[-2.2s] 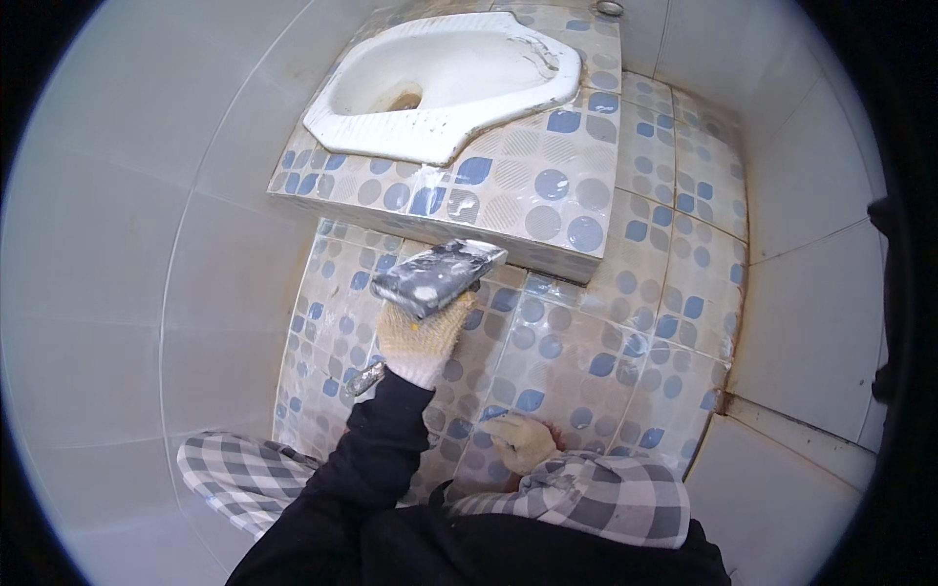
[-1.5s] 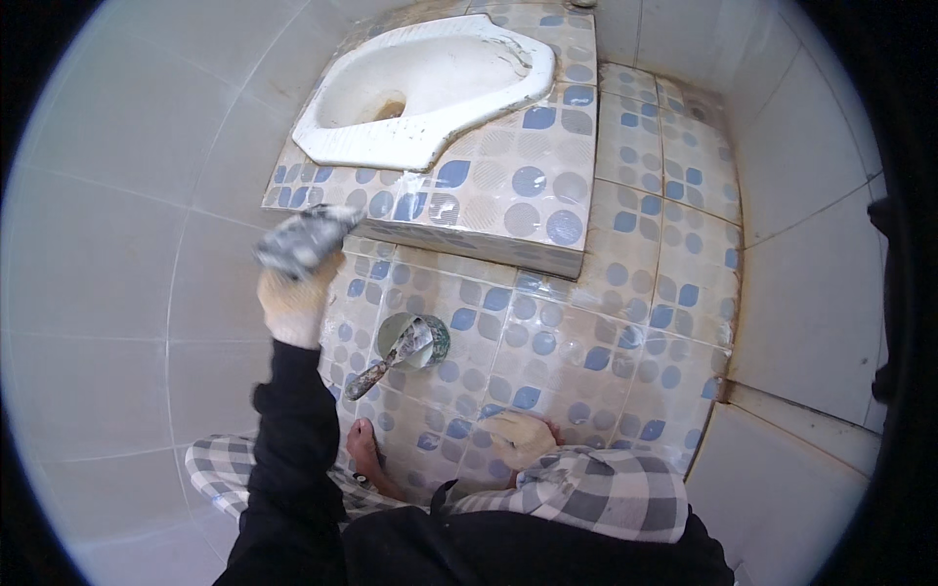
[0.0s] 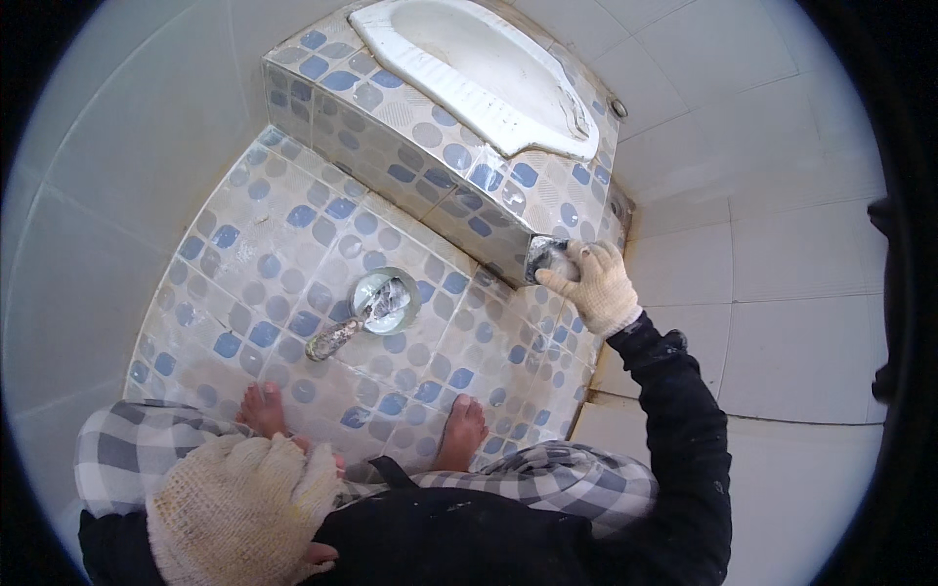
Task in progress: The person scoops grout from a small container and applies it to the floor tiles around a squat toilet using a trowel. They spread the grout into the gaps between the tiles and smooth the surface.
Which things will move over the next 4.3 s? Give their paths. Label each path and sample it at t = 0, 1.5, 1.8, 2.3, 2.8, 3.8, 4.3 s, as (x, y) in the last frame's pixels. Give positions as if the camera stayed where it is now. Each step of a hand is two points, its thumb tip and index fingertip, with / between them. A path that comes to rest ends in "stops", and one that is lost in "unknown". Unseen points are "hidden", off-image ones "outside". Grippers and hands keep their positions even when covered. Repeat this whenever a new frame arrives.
black rubber grout float: (551, 261) (524, 320) (516, 268) (509, 312) (535, 292) (494, 302) (543, 300)
left hand: (298, 538)/(321, 464) (335, 497)/(320, 400) (346, 431)/(326, 384) (351, 441)/(344, 390) (338, 441)/(320, 396) (359, 447)/(350, 401) (354, 444)/(340, 402)
right hand: (574, 284)/(536, 270) (548, 316)/(537, 310) (539, 269)/(538, 272) (528, 324)/(539, 322) (521, 298)/(550, 296) (503, 306)/(524, 302) (528, 312)/(548, 301)

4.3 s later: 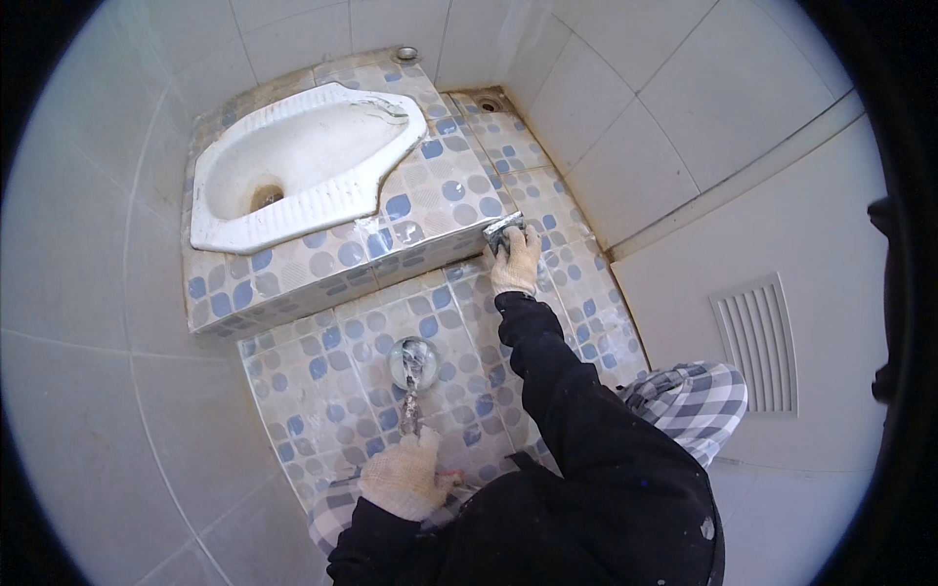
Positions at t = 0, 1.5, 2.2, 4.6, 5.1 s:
black rubber grout float: (504, 233) (451, 254) (579, 220) (409, 211) (473, 293)
left hand: (456, 468)/(428, 453) (471, 475)/(446, 442) (470, 479)/(435, 448) unknown
right hand: (503, 252)/(508, 231) (467, 259)/(455, 231) (582, 219)/(581, 211) (404, 201)/(419, 191) (459, 292)/(444, 275)

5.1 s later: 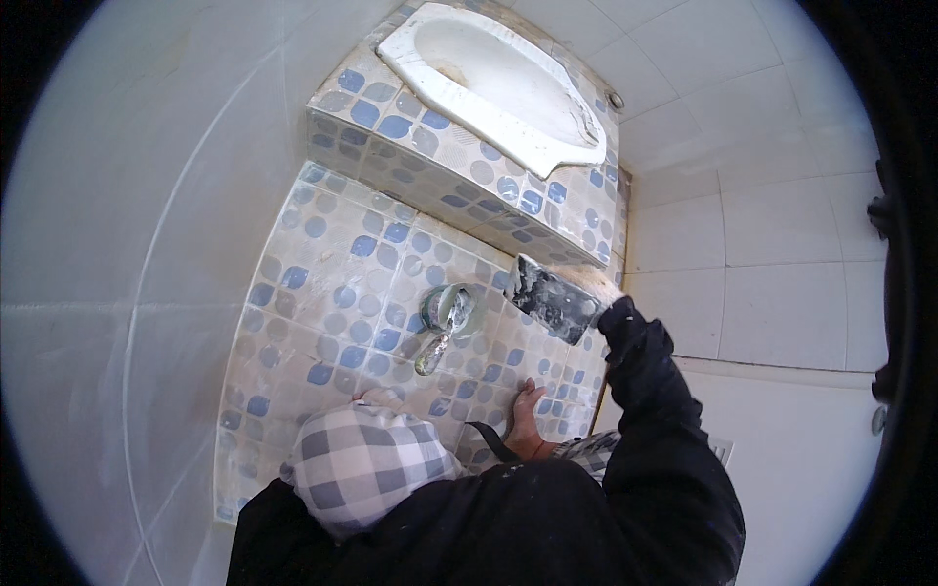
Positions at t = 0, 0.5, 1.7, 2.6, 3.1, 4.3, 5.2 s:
black rubber grout float: (553, 300) (511, 321) (357, 214) (338, 161) (525, 242) (374, 122) (497, 144)
right hand: (545, 291)/(540, 270) (516, 332)/(519, 296) (562, 381)/(551, 337) (625, 415)/(624, 399) (629, 424)/(634, 404) (630, 434)/(638, 415) (622, 446)/(626, 424)

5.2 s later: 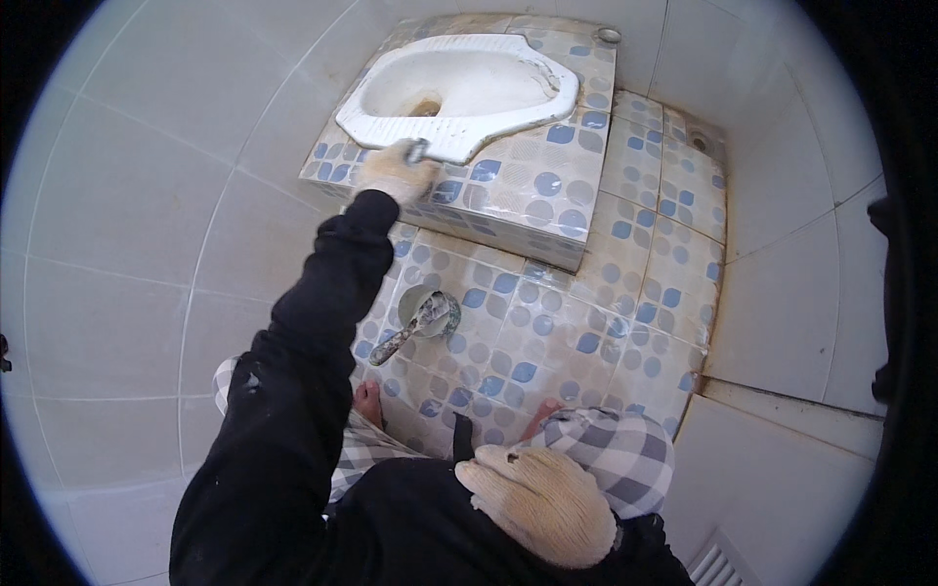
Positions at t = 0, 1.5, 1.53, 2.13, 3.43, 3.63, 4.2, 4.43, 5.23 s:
black rubber grout float: (415, 152) (619, 217) (622, 212) (561, 346) (527, 315) (547, 337) (552, 354) (563, 353) (553, 360)
small metal putty knife: (407, 331) (407, 331) (407, 331) (407, 331) (389, 322) (401, 322) (480, 336) (464, 315) (492, 301)
left hand: (434, 165)/(412, 147) (607, 199)/(591, 185) (607, 195)/(590, 185) (528, 354)/(556, 357) (374, 340)/(377, 336) (357, 302)/(375, 303) (481, 347)/(489, 356) (457, 323)/(452, 314) (473, 338)/(473, 319)
right hand: (480, 508)/(461, 471) (483, 518)/(478, 480) (508, 524)/(500, 489) (576, 359)/(568, 336) (530, 319)/(549, 295) (561, 331)/(554, 320) (575, 348)/(564, 341) (583, 348)/(575, 335) (569, 356)/(563, 346)

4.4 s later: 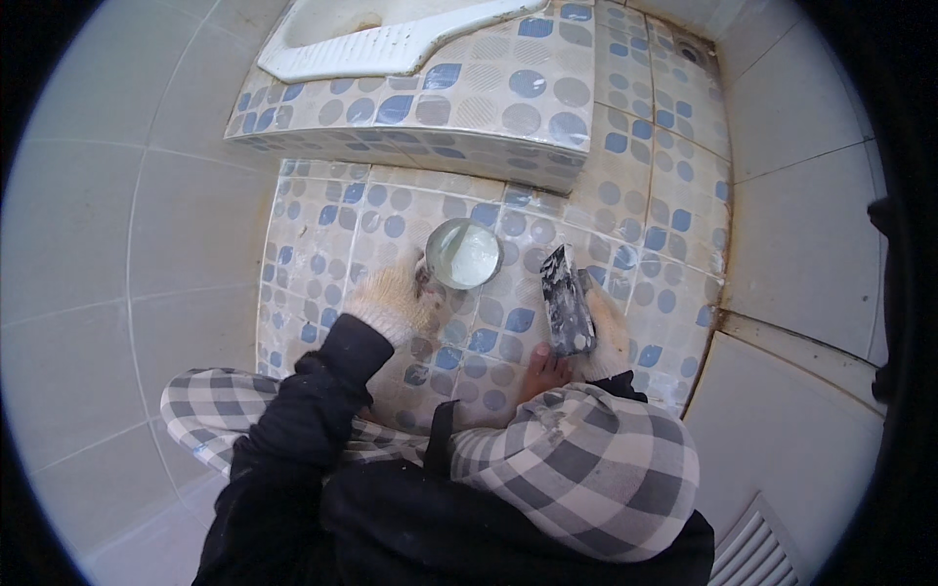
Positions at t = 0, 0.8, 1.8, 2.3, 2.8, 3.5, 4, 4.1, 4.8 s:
black rubber grout float: (566, 302) (553, 310) (553, 312) hidden hidden hidden (577, 372) (577, 372) hidden
small metal putty knife: (435, 271) (464, 249) (498, 303) (517, 304) (505, 282) (525, 286) (534, 300) (535, 286) (520, 281)
small round grout container: (463, 253) (463, 253) (463, 253) (485, 287) (505, 288) (522, 289) stops
left hand: (429, 280)/(420, 269) (451, 297)/(448, 272) (464, 334)/(481, 303) (492, 348)/(479, 270) (522, 321)/(500, 255) (539, 321)/(507, 263) (539, 323)/(507, 257) stops
right hand: (590, 293)/(576, 278) (572, 303)/(562, 291) (578, 308)/(567, 298) (531, 326)/(518, 289) (542, 332)/(528, 307) (553, 336)/(544, 314) (570, 335)/(550, 311) (580, 334)/(556, 311) (545, 320)/(532, 293)

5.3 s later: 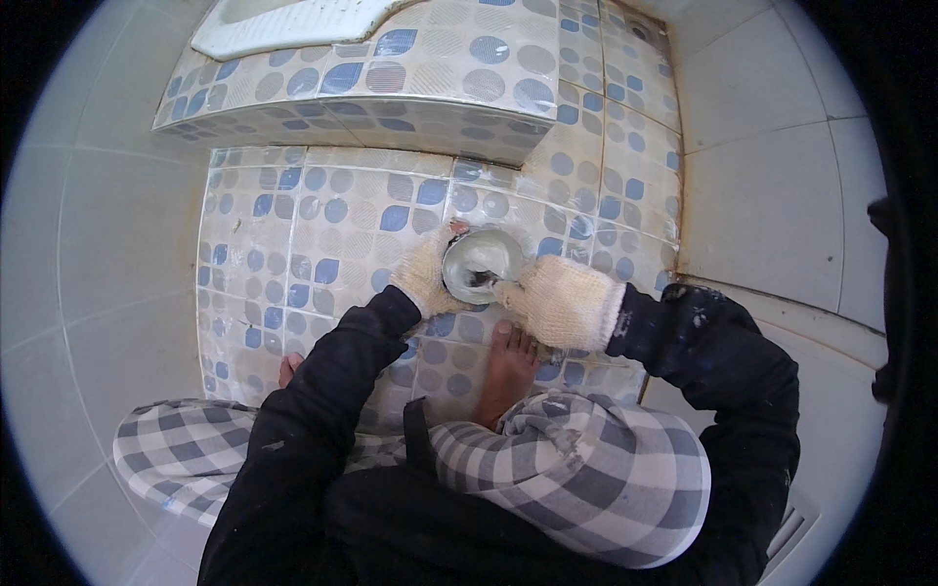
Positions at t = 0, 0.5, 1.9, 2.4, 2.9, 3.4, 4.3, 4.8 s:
black rubber grout float: hidden hidden hidden hidden (567, 313) (557, 315) (545, 309) (538, 280)
small metal putty knife: (495, 284) (503, 268) (506, 266) (466, 258) (443, 271) (412, 307) (414, 287) (415, 292)
small round grout container: (482, 265) (486, 272) (468, 252) (420, 234) stops
left hand: (481, 303)/(469, 231) (495, 305)/(471, 236) (475, 283)/(448, 226) (425, 292)/(426, 289) (428, 264)/(457, 267) (407, 331)/(424, 327) (426, 335)/(422, 319) (426, 343)/(406, 313)
right hand: (527, 320)/(505, 290) (528, 317)/(509, 290) (530, 302)/(515, 271) (496, 273)/(483, 262) (589, 304)/(590, 292) (569, 315)/(578, 301) (553, 320)/(556, 306) (548, 298)/(542, 259)

